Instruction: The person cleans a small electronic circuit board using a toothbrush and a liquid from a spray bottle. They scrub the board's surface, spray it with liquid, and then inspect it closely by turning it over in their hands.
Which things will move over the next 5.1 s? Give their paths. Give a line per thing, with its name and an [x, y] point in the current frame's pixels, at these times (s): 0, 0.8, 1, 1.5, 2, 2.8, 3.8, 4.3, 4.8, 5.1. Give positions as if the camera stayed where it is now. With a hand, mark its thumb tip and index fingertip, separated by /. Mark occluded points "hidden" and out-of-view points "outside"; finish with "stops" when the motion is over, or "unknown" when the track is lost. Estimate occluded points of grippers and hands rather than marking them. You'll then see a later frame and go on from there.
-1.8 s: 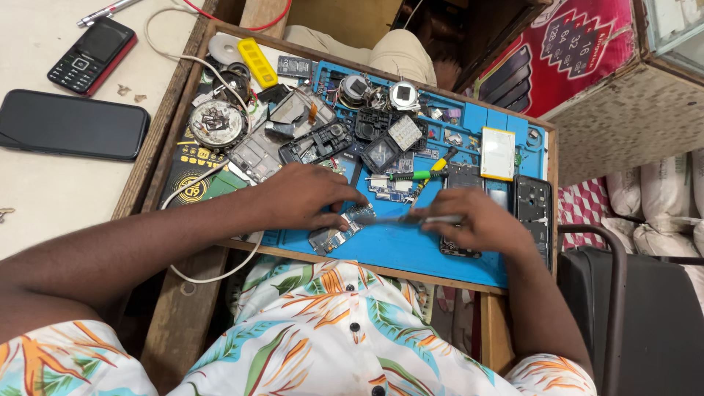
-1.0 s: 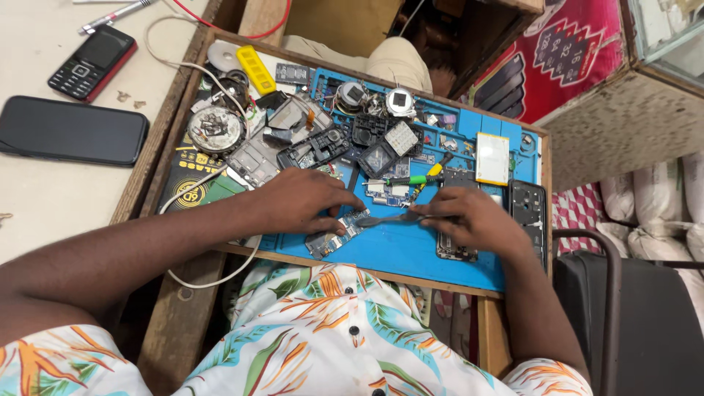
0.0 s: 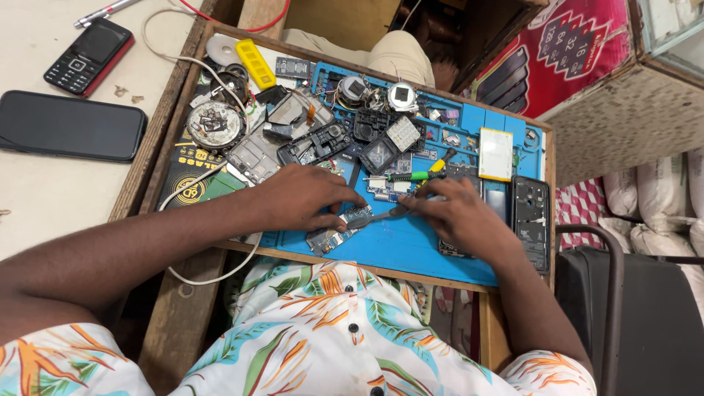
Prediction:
grey and white toothbrush: [399, 210] [409, 204] [410, 206] [403, 223] [409, 218] [398, 225] [394, 231] [382, 235] [387, 243] [381, 240]
right hand: [434, 217]/[409, 199] [439, 211]/[415, 192] [440, 215]/[416, 196] [424, 239]/[406, 221] [436, 233]/[417, 213] [426, 239]/[405, 219] [424, 248]/[390, 229] [400, 276]/[378, 232] [403, 278]/[377, 240] [407, 276]/[378, 237]

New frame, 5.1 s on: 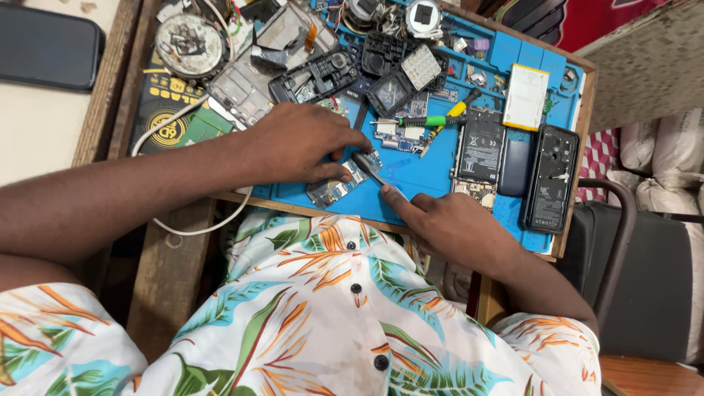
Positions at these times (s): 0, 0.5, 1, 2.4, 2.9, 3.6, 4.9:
grey and white toothbrush: [389, 190] [387, 185] [389, 184] [385, 183] [390, 183] [412, 179] [404, 192]
left hand: [345, 182]/[364, 148] [344, 183]/[363, 148] [344, 183]/[362, 150] [346, 183]/[364, 147] [346, 181]/[363, 150] [346, 182]/[367, 141] [348, 183]/[371, 135]
right hand: [415, 230]/[387, 187] [411, 226]/[387, 181] [412, 225]/[385, 181] [411, 220]/[383, 179] [417, 220]/[385, 183] [427, 204]/[409, 179] [423, 223]/[395, 185]

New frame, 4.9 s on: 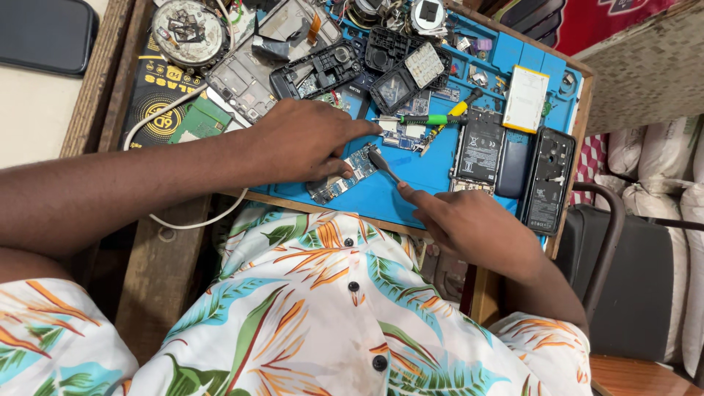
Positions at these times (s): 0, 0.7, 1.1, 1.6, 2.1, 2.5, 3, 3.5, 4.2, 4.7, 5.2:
grey and white toothbrush: [406, 189] [433, 142] [432, 147] [439, 148] [439, 154] [429, 150] [450, 141] [446, 148] [431, 162] [426, 167] [418, 165]
small blue phone circuit board: [345, 174] [347, 175] [350, 171] [354, 171] [352, 170] [350, 169] [351, 170] [354, 168] [352, 165] [357, 160] [354, 159]
left hand: [350, 178]/[375, 129] [348, 177]/[352, 151] [353, 189]/[355, 153] [355, 186]/[363, 155] [353, 184]/[360, 158] [353, 186]/[360, 158] [354, 184]/[358, 159] [357, 185]/[369, 153] stops
right hand: [424, 221]/[397, 181] [455, 172]/[440, 134] [462, 168]/[428, 138] [470, 165]/[435, 146] [467, 170]/[431, 156] [462, 169]/[427, 148] [466, 152]/[450, 137] [455, 162]/[449, 144] [462, 181]/[434, 164] [459, 185]/[428, 167] [448, 180]/[423, 165]

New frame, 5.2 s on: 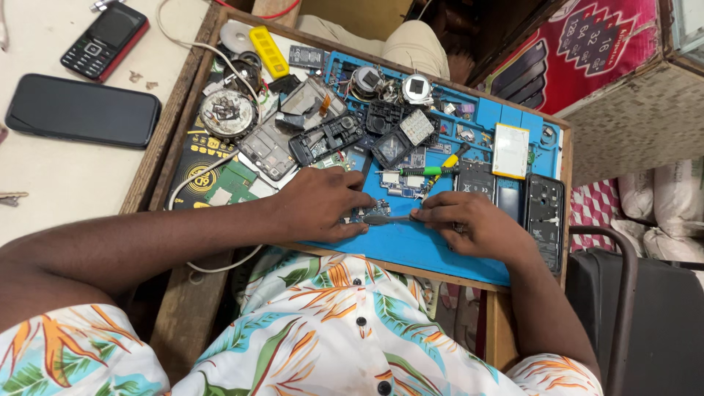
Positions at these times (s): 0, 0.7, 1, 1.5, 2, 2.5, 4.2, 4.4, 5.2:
grey and white toothbrush: [416, 218] [420, 218] [417, 220] [411, 217] [411, 218] [413, 214] [438, 193] [458, 189] [457, 192]
clear plastic spray bottle: hidden hidden hidden hidden hidden hidden outside outside [367, 236]
left hand: [363, 232]/[367, 207] [361, 229]/[366, 205] [362, 229]/[365, 205] [359, 226]/[365, 205] [358, 228]/[363, 205] [357, 229]/[363, 205] outside unknown
right hand: [444, 230]/[419, 217] [446, 236]/[418, 222] [442, 235]/[416, 221] [443, 230]/[415, 214] [444, 233]/[416, 218] [445, 231]/[417, 217] [449, 209]/[442, 192] [455, 200]/[455, 178] [462, 206]/[455, 187]

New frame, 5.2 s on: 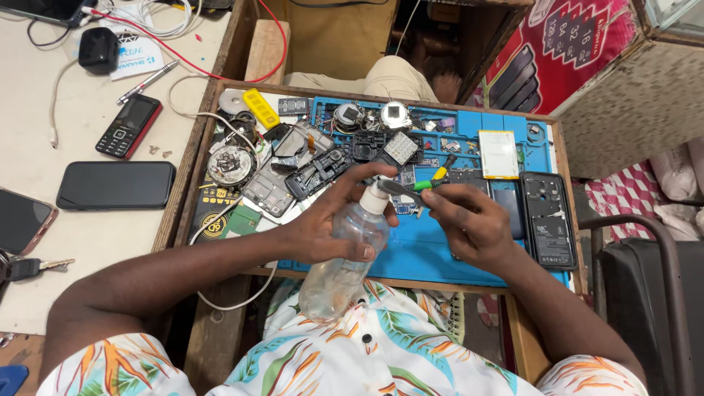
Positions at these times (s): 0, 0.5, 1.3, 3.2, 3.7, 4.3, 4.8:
grey and white toothbrush: [431, 200] [437, 206] [429, 208] [422, 195] [420, 200] [421, 202] [396, 215]
left hand: [370, 258]/[390, 174] [372, 268]/[393, 194] [368, 268]/[393, 198] unknown
right hand: [442, 213]/[425, 195] [448, 212]/[429, 206] [441, 214]/[424, 211] [440, 207]/[423, 184] [437, 209]/[420, 185] [424, 216]/[417, 194] [423, 222]/[395, 212]

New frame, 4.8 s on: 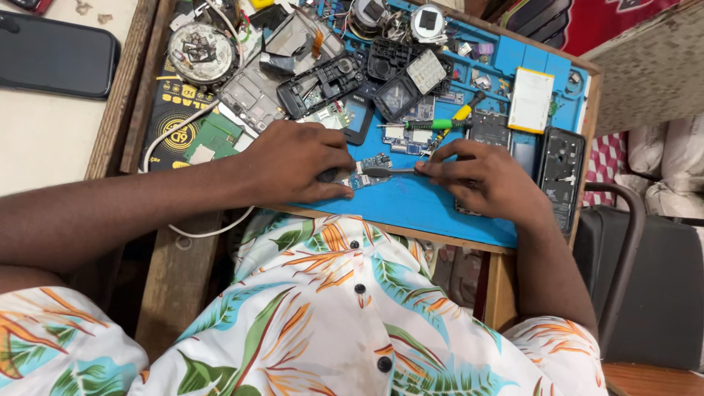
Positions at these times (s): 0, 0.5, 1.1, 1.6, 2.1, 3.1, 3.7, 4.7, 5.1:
grey and white toothbrush: [421, 171] [420, 168] [436, 175] [431, 177] [437, 170] [439, 147] [493, 129] [420, 174] [420, 174]
small blue phone circuit board: [354, 174] [357, 173] [358, 174] [359, 174] [359, 175] [356, 174] [355, 164] [348, 94] [352, 103]
left hand: [347, 196]/[344, 171] [351, 195]/[344, 170] [351, 196]/[345, 169] [352, 198]/[346, 173] [350, 198]/[344, 173] [350, 200]/[347, 170] [351, 179]/[374, 156] [325, 86]/[343, 63] [333, 95]/[351, 65]
right hand: [449, 185]/[421, 167] [445, 184]/[419, 168] [460, 190]/[433, 171] [455, 193]/[432, 182] [465, 184]/[442, 169] [475, 161]/[449, 144] [479, 128]/[488, 108] [451, 139]/[435, 111] [423, 120]/[410, 72]

